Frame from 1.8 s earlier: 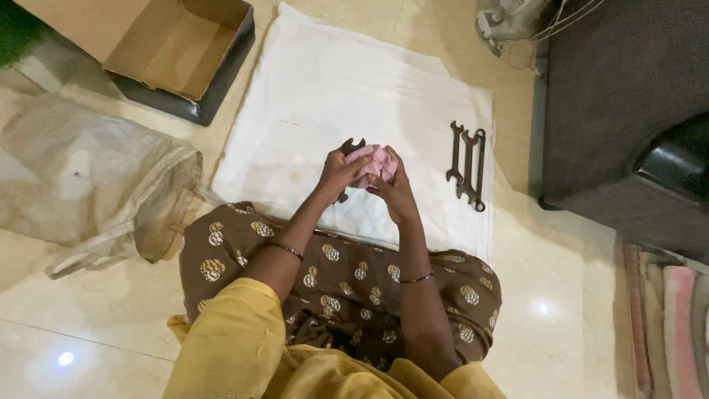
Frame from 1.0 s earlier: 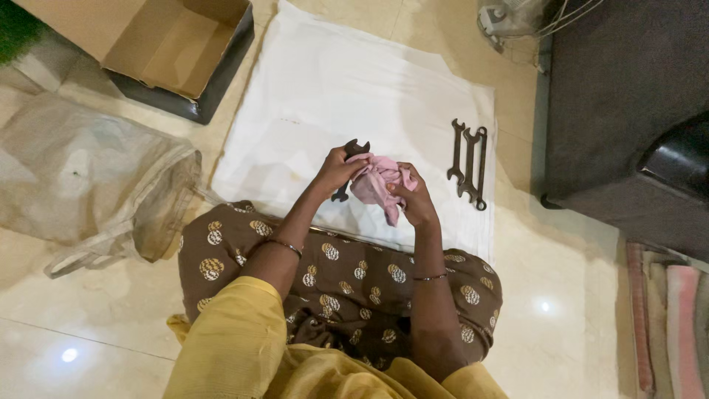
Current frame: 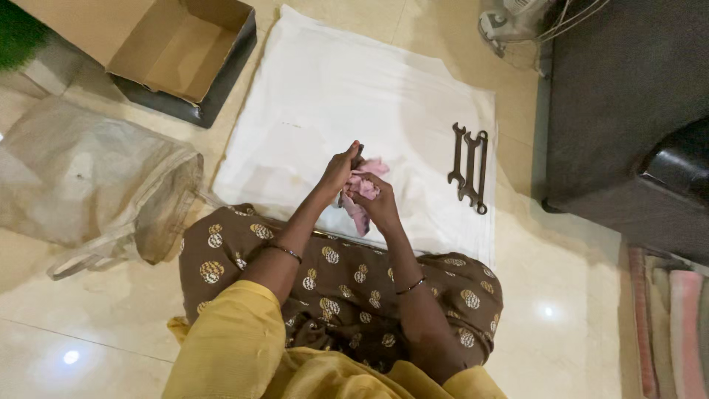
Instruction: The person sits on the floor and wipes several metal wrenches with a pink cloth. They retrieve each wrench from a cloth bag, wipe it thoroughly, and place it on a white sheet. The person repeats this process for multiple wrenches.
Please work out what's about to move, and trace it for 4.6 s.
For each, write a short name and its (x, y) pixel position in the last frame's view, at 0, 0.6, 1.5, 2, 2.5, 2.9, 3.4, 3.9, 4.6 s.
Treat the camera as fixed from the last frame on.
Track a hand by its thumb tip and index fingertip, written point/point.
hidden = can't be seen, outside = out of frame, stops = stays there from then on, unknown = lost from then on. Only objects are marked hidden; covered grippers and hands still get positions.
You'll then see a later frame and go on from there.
pink cloth with blue print: (363, 193) (359, 159) (374, 179) (365, 185) (391, 167) (394, 180) (385, 171) (383, 198) (369, 197)
left hand: (355, 144)/(368, 165) (347, 139)/(364, 152) (368, 160)/(358, 161) (372, 162)/(358, 167) (372, 169)/(358, 165) (372, 171)/(360, 167) (368, 179)/(361, 159) (362, 176)/(348, 173) (359, 176)/(362, 162)
right hand: (350, 194)/(355, 178) (363, 161)/(362, 144) (401, 173)/(386, 151) (368, 182)/(377, 169) (401, 159)/(399, 160) (423, 137)/(424, 142) (402, 144)/(394, 132) (395, 185)/(384, 178) (388, 203)/(390, 182)

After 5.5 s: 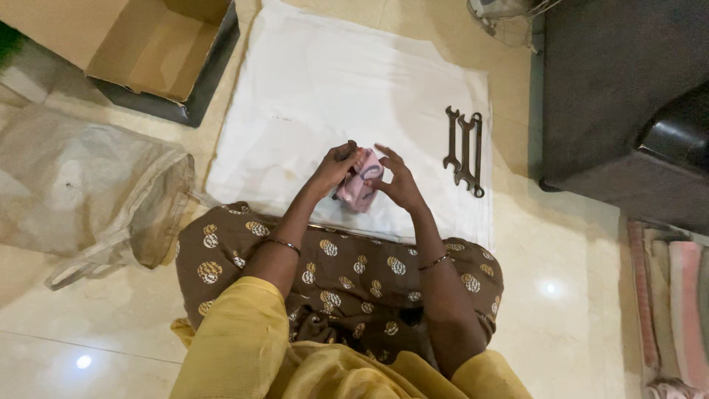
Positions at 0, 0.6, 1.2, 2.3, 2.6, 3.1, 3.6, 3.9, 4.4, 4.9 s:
pink cloth with blue print: (361, 180) (376, 187) (400, 185) (372, 164) (398, 165) (367, 152) (367, 176) (373, 158) (371, 160) (371, 171)
left hand: (361, 151)/(360, 159) (370, 172)/(367, 165) (369, 165)/(365, 161) (356, 135)/(370, 140) (354, 133)/(368, 137) (353, 136)/(368, 152) (353, 135)/(360, 138) (359, 140)/(360, 165) (358, 140)/(368, 155) (359, 141)/(374, 139)
right hand: (370, 183)/(377, 164) (395, 163)/(407, 149) (406, 174)/(411, 158) (381, 168)/(389, 151) (410, 164)/(419, 147) (360, 161)/(371, 140) (357, 174)/(366, 157) (363, 166)/(376, 137) (361, 160)/(371, 152) (368, 166)/(369, 153)

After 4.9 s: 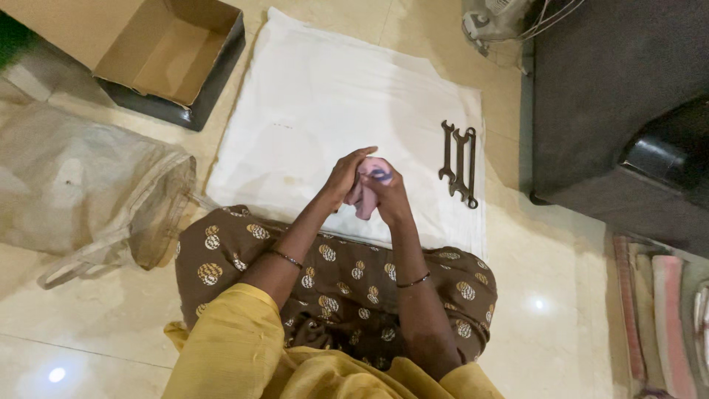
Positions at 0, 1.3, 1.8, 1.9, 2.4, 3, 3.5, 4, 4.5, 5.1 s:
pink cloth with blue print: (369, 181) (354, 187) (348, 195) (353, 189) (353, 161) (362, 180) (357, 179) (352, 191) (343, 191) (351, 204)
dark open-ended wrench: (354, 180) (343, 180) (341, 180) (341, 179) (343, 181) (340, 180) (343, 182) (341, 182) stops
left hand: (358, 152)/(373, 150) (351, 148)/(362, 154) (344, 143)/(366, 154) (342, 142)/(365, 151) (339, 141)/(354, 137) (331, 137)/(348, 137) (347, 139)/(336, 123) (352, 139)/(352, 128) (353, 148)/(337, 132) (345, 162)/(339, 162)
right hand: (366, 176)/(367, 164) (344, 183)/(349, 174) (343, 187)/(345, 180) (351, 180)/(352, 172) (348, 164)/(358, 153) (352, 173)/(362, 163) (345, 183)/(346, 163) (346, 190)/(348, 179) (331, 191)/(332, 178) (350, 198)/(351, 188)

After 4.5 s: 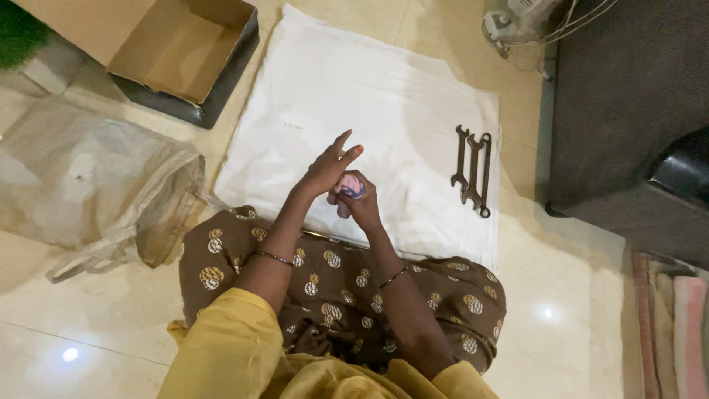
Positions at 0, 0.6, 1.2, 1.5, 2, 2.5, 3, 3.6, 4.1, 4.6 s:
pink cloth with blue print: (349, 190) (357, 202) (409, 154) (390, 177) (393, 176) (385, 183) (373, 181) (355, 201) (345, 177) (347, 204)
dark open-ended wrench: (346, 183) (344, 185) (378, 178) (371, 176) (374, 177) (362, 184) (355, 188) (346, 180) (338, 175) (342, 182)
left hand: (362, 147)/(346, 128) (353, 162)/(346, 161) (372, 188)/(373, 184) (376, 181)/(374, 178) (378, 176)/(381, 178) (368, 166)/(378, 172) (354, 145)/(361, 138) (355, 142)/(362, 148) (341, 132)/(353, 138) (351, 143)/(358, 141)
right hand: (337, 189)/(339, 176) (356, 196)/(358, 186) (398, 156)/(403, 142) (381, 178)/(389, 158) (388, 178)/(395, 152) (385, 178)/(394, 165) (360, 179)/(370, 159) (346, 199)/(353, 183) (339, 177)/(347, 163) (342, 202)/(347, 186)

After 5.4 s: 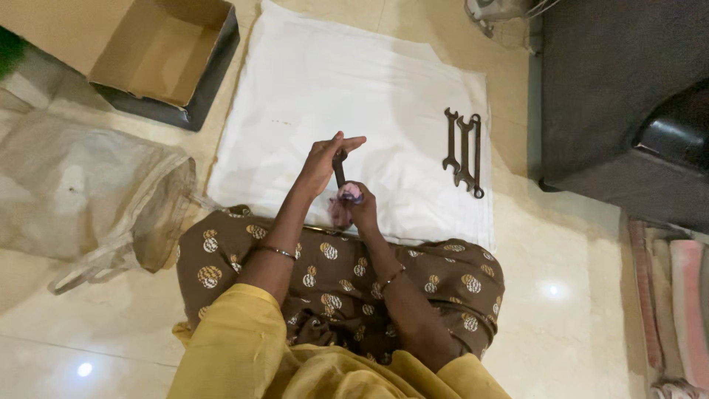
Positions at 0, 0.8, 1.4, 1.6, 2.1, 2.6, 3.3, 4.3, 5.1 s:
pink cloth with blue print: (346, 203) (354, 180) (340, 170) (339, 172) (340, 181) (346, 195) (386, 141) (369, 150) (343, 190)
dark open-ended wrench: (340, 177) (340, 180) (332, 178) (332, 179) (331, 181) (331, 183) (359, 161) (353, 166) (337, 170)
left hand: (340, 134)/(360, 141) (350, 131)/(353, 132) (327, 119)/(343, 110) (328, 119)/(344, 114) (351, 132)/(343, 116) (327, 171)/(324, 149) (357, 173)/(351, 177) (361, 168)/(362, 168) (331, 133)/(343, 145)
right hand: (344, 194)/(347, 182) (353, 172)/(359, 155) (333, 171)/(339, 149) (338, 182)/(338, 158) (330, 186)/(338, 165) (338, 197)/(345, 180) (372, 149)/(379, 129) (359, 159)/(367, 134) (333, 191)/(340, 178)

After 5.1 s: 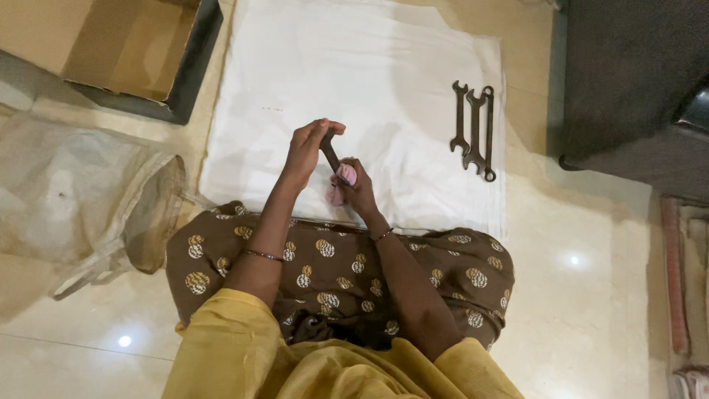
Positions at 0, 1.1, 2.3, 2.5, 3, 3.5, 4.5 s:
pink cloth with blue print: (343, 181) (329, 158) (357, 203) stops
dark open-ended wrench: (333, 161) (323, 165) (325, 178) (323, 163) (390, 123) (421, 127) (428, 122)
left hand: (324, 121)/(340, 133) (323, 109)/(329, 92) (327, 136)/(320, 135) (333, 157)/(336, 160) (398, 119)/(402, 124) (423, 146)/(424, 137) (420, 148)/(426, 135)
right hand: (335, 181)/(342, 166) (326, 162)/(329, 141) (376, 196)/(383, 174) (391, 179)/(393, 169) (396, 169)/(389, 165) (426, 157)/(423, 155) (440, 159)/(441, 148)

